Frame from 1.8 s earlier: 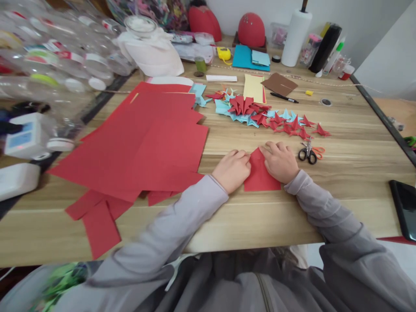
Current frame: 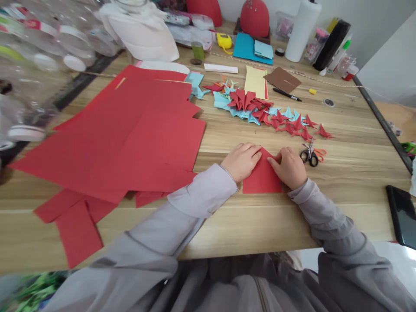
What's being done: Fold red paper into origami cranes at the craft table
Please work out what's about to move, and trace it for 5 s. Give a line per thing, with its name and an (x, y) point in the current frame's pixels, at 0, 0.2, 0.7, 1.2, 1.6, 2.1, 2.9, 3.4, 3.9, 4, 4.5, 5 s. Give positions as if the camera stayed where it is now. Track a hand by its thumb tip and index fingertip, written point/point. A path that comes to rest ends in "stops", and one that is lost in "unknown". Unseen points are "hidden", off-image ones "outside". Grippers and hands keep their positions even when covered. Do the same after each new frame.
left hand: (258, 158)/(262, 154) (258, 158)/(261, 154) (256, 152)/(259, 148) stops
right hand: (270, 157)/(276, 160) (270, 158)/(275, 160) (266, 160)/(259, 152) (261, 167)/(255, 156) (265, 166)/(258, 155) (264, 167)/(258, 156) stops

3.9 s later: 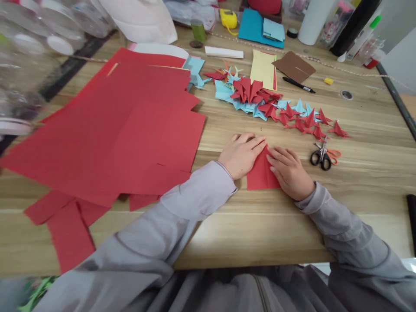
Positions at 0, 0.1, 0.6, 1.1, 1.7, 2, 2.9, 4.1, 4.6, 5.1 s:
left hand: (258, 152)/(268, 143) (258, 153)/(268, 143) (260, 152)/(266, 143) (263, 154)/(267, 143) (264, 159)/(266, 144) (266, 158)/(267, 143) (269, 157)/(268, 143) (266, 156)/(264, 152) (267, 158)/(265, 148) (269, 158)/(271, 143)
right hand: (273, 167)/(263, 158) (273, 167)/(263, 159) (272, 167)/(263, 159) (272, 167)/(263, 158) (272, 165)/(264, 158) (262, 168)/(263, 155) (277, 180)/(277, 169) (262, 149)/(260, 138) (266, 167)/(266, 149) (264, 173)/(266, 152)

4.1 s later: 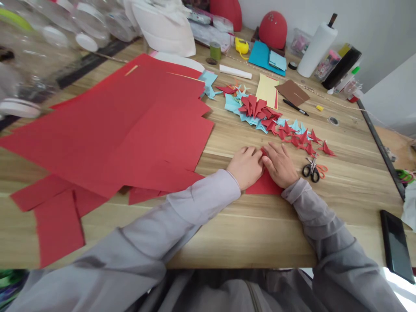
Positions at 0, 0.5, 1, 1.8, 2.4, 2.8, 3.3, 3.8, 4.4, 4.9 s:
left hand: (264, 165)/(262, 161) (265, 166)/(263, 158) (266, 167)/(268, 154) (265, 166)/(268, 150) (264, 166)/(262, 142) (256, 158)/(256, 159) (261, 158)/(264, 161) (264, 164)/(266, 160) stops
right hand: (261, 158)/(259, 148) (264, 175)/(264, 159) (261, 179)/(264, 161) (274, 206)/(275, 188) (268, 161)/(263, 156) (267, 163)/(259, 161) (265, 165)/(258, 162) (268, 160)/(262, 152) (269, 160)/(265, 147) (269, 159)/(266, 146)

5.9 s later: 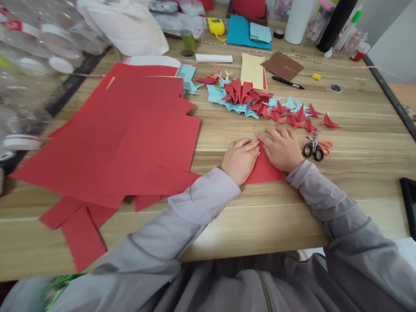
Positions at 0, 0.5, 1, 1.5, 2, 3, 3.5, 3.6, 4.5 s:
left hand: (259, 152)/(261, 149) (259, 152)/(260, 147) (260, 153)/(261, 151) (260, 153)/(261, 151) (261, 153)/(261, 152) (258, 153)/(261, 150) (259, 151)/(261, 149) (259, 151)/(262, 149) (252, 167)/(256, 162)

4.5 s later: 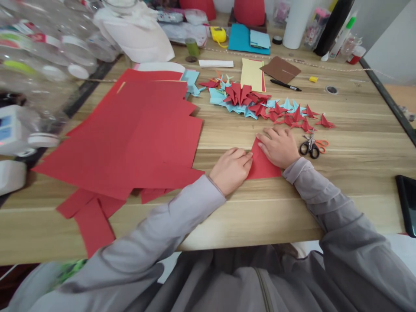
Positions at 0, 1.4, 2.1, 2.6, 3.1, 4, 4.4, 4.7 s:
folded red paper: (261, 162) (263, 163) (261, 162) (263, 157) (262, 168) (261, 170) (263, 174) (260, 171)
left hand: (250, 164)/(254, 160) (263, 148)/(259, 150) (248, 174)/(249, 172) (269, 142)/(262, 145) (269, 146)/(258, 157) (272, 147)/(256, 158) (272, 147)/(256, 159) (269, 143)/(262, 155)
right hand: (260, 144)/(257, 136) (264, 144)/(258, 137) (264, 144)/(257, 135) (266, 136)/(266, 129) (255, 131)/(266, 142) (260, 135)/(270, 144) (262, 132)/(264, 147) (260, 134)/(268, 144)

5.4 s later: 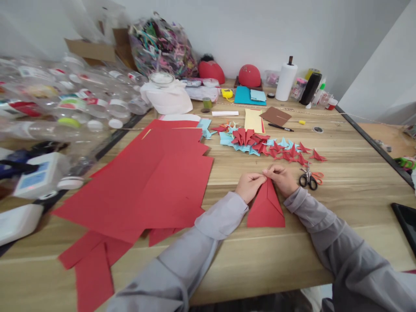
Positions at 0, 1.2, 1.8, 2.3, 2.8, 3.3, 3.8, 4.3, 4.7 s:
folded red paper: (266, 206) (265, 207) (265, 206) (266, 203) (267, 205) (264, 203) (267, 198) (272, 184) (267, 199)
left hand: (267, 178)/(266, 186) (264, 180)/(267, 184) (265, 179)/(268, 183) (265, 180)/(266, 185) (273, 181)/(270, 187) (270, 179)/(269, 185) (266, 181)/(265, 188) (255, 178)/(251, 185) (274, 178)/(266, 184)
right hand: (262, 173)/(269, 178) (261, 175)/(269, 177) (263, 170)/(269, 176) (267, 168)/(274, 172) (265, 170)/(272, 176) (264, 169)/(271, 176) (270, 164)/(277, 171) (282, 153)/(278, 159) (269, 166)/(276, 173)

